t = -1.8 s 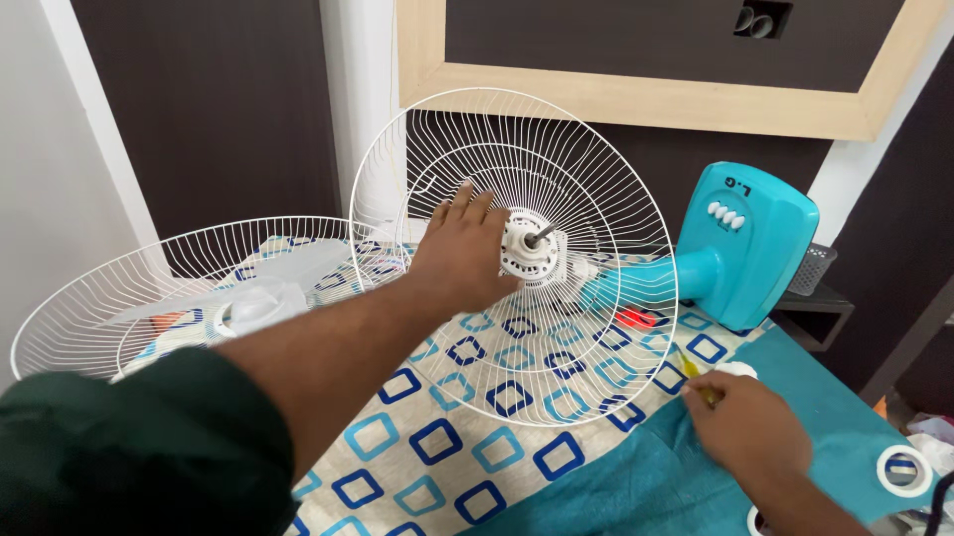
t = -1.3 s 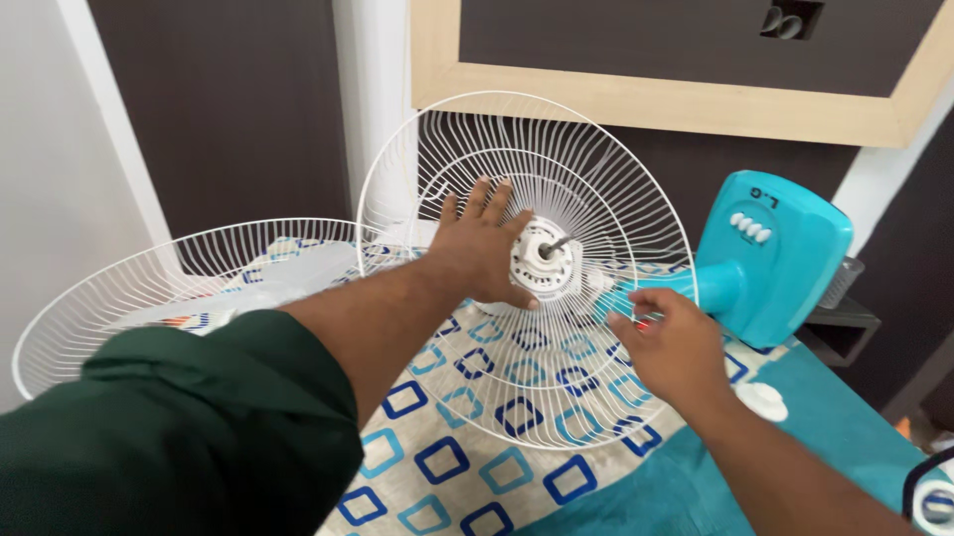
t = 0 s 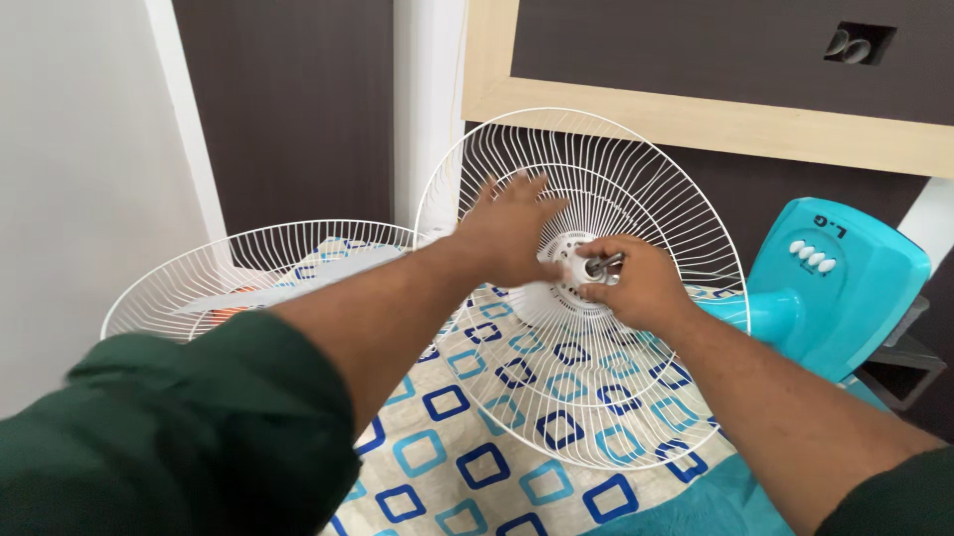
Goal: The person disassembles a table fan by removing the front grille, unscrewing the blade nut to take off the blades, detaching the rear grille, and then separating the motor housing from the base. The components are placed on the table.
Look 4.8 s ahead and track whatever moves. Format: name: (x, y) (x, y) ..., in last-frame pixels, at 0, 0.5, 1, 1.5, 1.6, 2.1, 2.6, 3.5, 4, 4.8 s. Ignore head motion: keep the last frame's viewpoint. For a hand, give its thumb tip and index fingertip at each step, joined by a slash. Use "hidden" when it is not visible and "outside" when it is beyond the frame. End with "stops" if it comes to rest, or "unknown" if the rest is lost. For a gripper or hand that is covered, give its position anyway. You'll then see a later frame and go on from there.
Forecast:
left hand: (562, 281)/(565, 195) (464, 298)/(433, 219) (438, 296)/(428, 226) (436, 293)/(418, 235) (436, 291)/(420, 238) (432, 286)/(423, 237) (432, 284)/(422, 240) (433, 277)/(426, 243) (434, 274)/(430, 247) (437, 278)/(431, 250)
right hand: (581, 297)/(582, 257) (575, 277)/(593, 249) (590, 289)/(579, 248) (569, 263)/(598, 261) (572, 273)/(597, 255) (571, 256)/(603, 251) (593, 289)/(585, 253) (573, 273)/(614, 254) (580, 270)/(604, 245) (573, 276)/(593, 255)

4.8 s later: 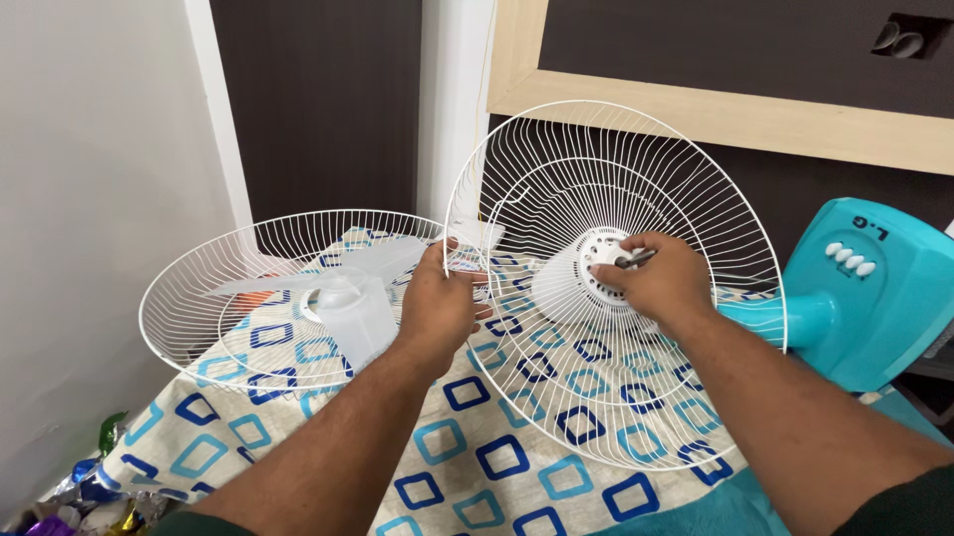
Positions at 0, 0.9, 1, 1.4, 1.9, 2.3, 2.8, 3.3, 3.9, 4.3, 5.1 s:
right hand: (599, 276)/(618, 256) (605, 290)/(610, 244) (596, 282)/(627, 246) (609, 293)/(608, 252) (604, 289)/(614, 253) (599, 277)/(632, 257) (600, 272)/(639, 250) (607, 269)/(620, 227) (610, 296)/(601, 226) (591, 274)/(635, 262) (600, 283)/(626, 255)

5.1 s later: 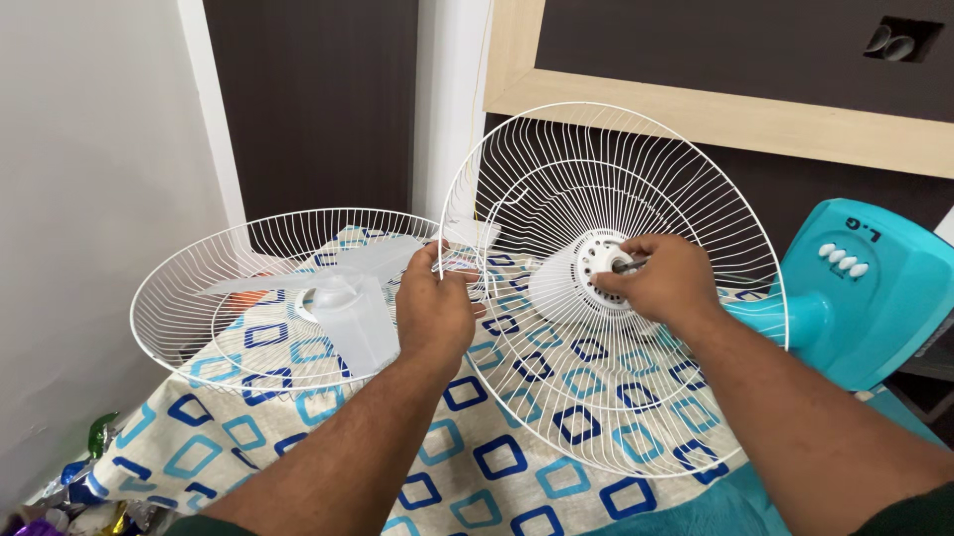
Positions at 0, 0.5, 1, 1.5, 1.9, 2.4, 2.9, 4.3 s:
right hand: (597, 285)/(624, 257) (598, 276)/(631, 252) (612, 286)/(614, 252) (602, 298)/(612, 255) (616, 297)/(608, 273) (607, 298)/(607, 257) (601, 273)/(639, 257) (605, 294)/(622, 253)

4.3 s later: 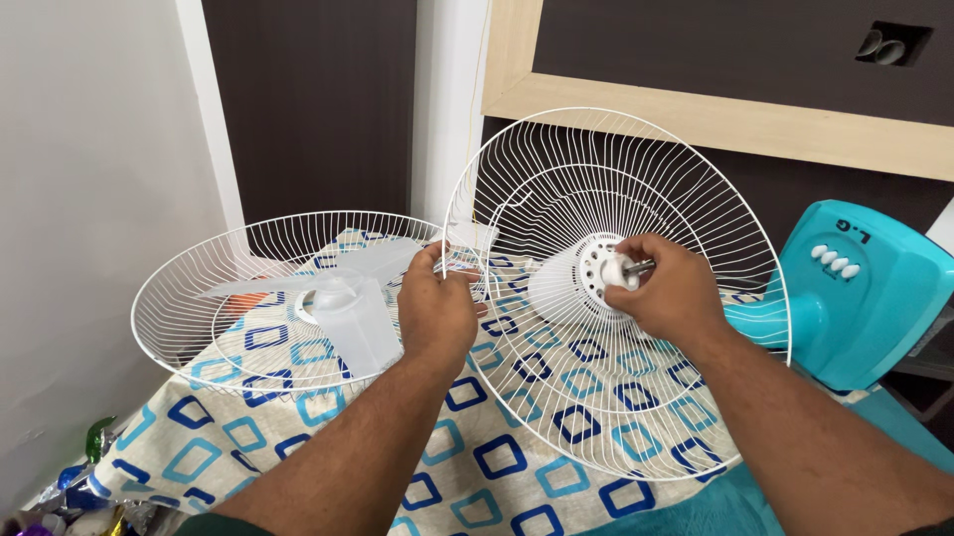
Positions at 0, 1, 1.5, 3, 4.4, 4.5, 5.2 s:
white wire rear grille: (613, 284) (615, 287) (614, 289) (633, 353) (662, 379) (648, 373) (566, 314)
white plastic lock nut: (622, 274) (656, 296) (671, 306) (676, 363) (673, 398) (672, 402) (720, 362)
left hand: (455, 276)/(446, 248) (457, 274)/(450, 246) (457, 277)/(447, 247) (465, 328)/(450, 292) (473, 353)/(462, 317) (459, 347)/(447, 312) (383, 340)/(373, 305)
right hand: (603, 296)/(619, 255) (667, 269)/(649, 287) (655, 273)/(635, 279) (636, 340)/(636, 351) (632, 357)/(635, 368) (631, 362)/(630, 370) (671, 317)/(666, 302)

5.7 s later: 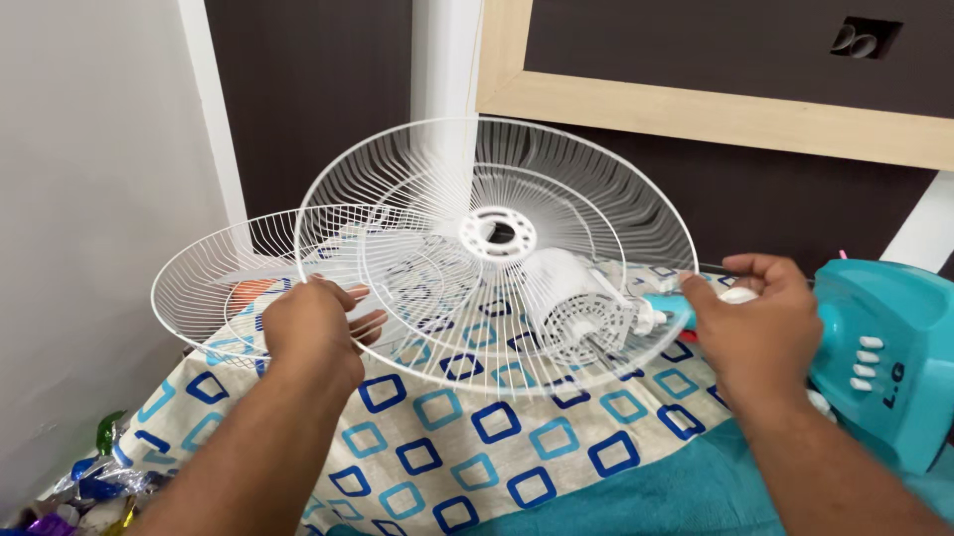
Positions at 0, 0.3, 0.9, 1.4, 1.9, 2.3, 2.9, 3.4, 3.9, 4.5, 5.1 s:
white wire rear grille: (498, 246) (500, 228) (583, 238) (566, 247) (432, 257) (348, 279) (324, 283) stops
white plastic lock nut: (738, 298) (649, 359) (710, 349) (694, 348) (553, 327) (461, 328) (478, 373) (480, 377) (470, 337) (332, 345) (332, 345)
translucent fan blades: (335, 277) (335, 277) (335, 277) (349, 247) (248, 193) (269, 243) (307, 268) stops
left hand: (336, 291)/(339, 285) (358, 291)/(361, 284) (395, 293)/(357, 298) (377, 282)/(330, 255) (298, 256)/(264, 217) (298, 295)/(279, 252) (338, 327)/(323, 296) (289, 330)/(292, 293) (356, 404)/(341, 362) (376, 397)/(370, 380) (393, 333)/(366, 356)
right hand: (685, 272)/(731, 265) (637, 283)/(622, 311) (685, 306)/(685, 309) (673, 304)/(671, 308) (534, 280)/(532, 294) (462, 253)/(441, 299) (449, 323)/(459, 357) (456, 329)/(463, 356) (481, 326)/(480, 306) (417, 294)/(415, 291) (552, 392)/(553, 382)

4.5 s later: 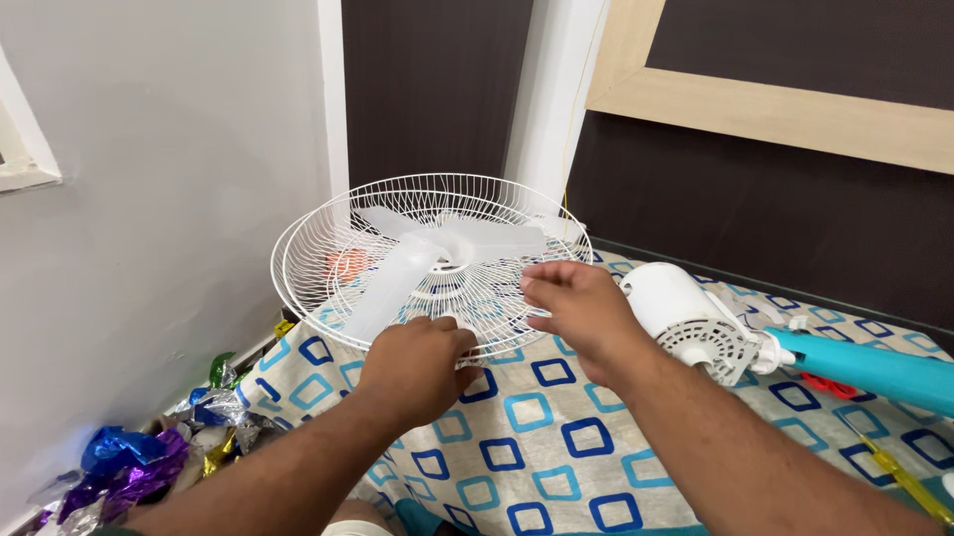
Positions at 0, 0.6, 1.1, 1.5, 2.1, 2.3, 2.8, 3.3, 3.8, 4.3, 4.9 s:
yellow screwdriver: (893, 467) (893, 467) (893, 467) (877, 460) (831, 454) stops
teal fan base with white motor: (902, 374) (902, 374) (902, 374) (902, 374) (937, 373) (937, 378) (919, 367) (932, 369) stops
small white plastic piece: (797, 323) (797, 323) (797, 323) (797, 323) (797, 323) (797, 323) (779, 312) (785, 312) stops
left hand: (473, 377)/(467, 360) (499, 317)/(467, 335) (627, 380)/(624, 363) (666, 386)/(674, 348) (671, 331)/(619, 267) (672, 339)/(611, 276) (675, 340)/(610, 276) stops
right hand: (525, 281)/(520, 278) (655, 403)/(657, 393) (831, 447)/(856, 424) (869, 484)/(869, 459) (815, 390)/(828, 373) (781, 326)/(812, 308) (787, 322)/(766, 312) (770, 320)/(766, 313) (798, 316)/(786, 326) (769, 313)/(773, 309) (793, 331)/(773, 329)

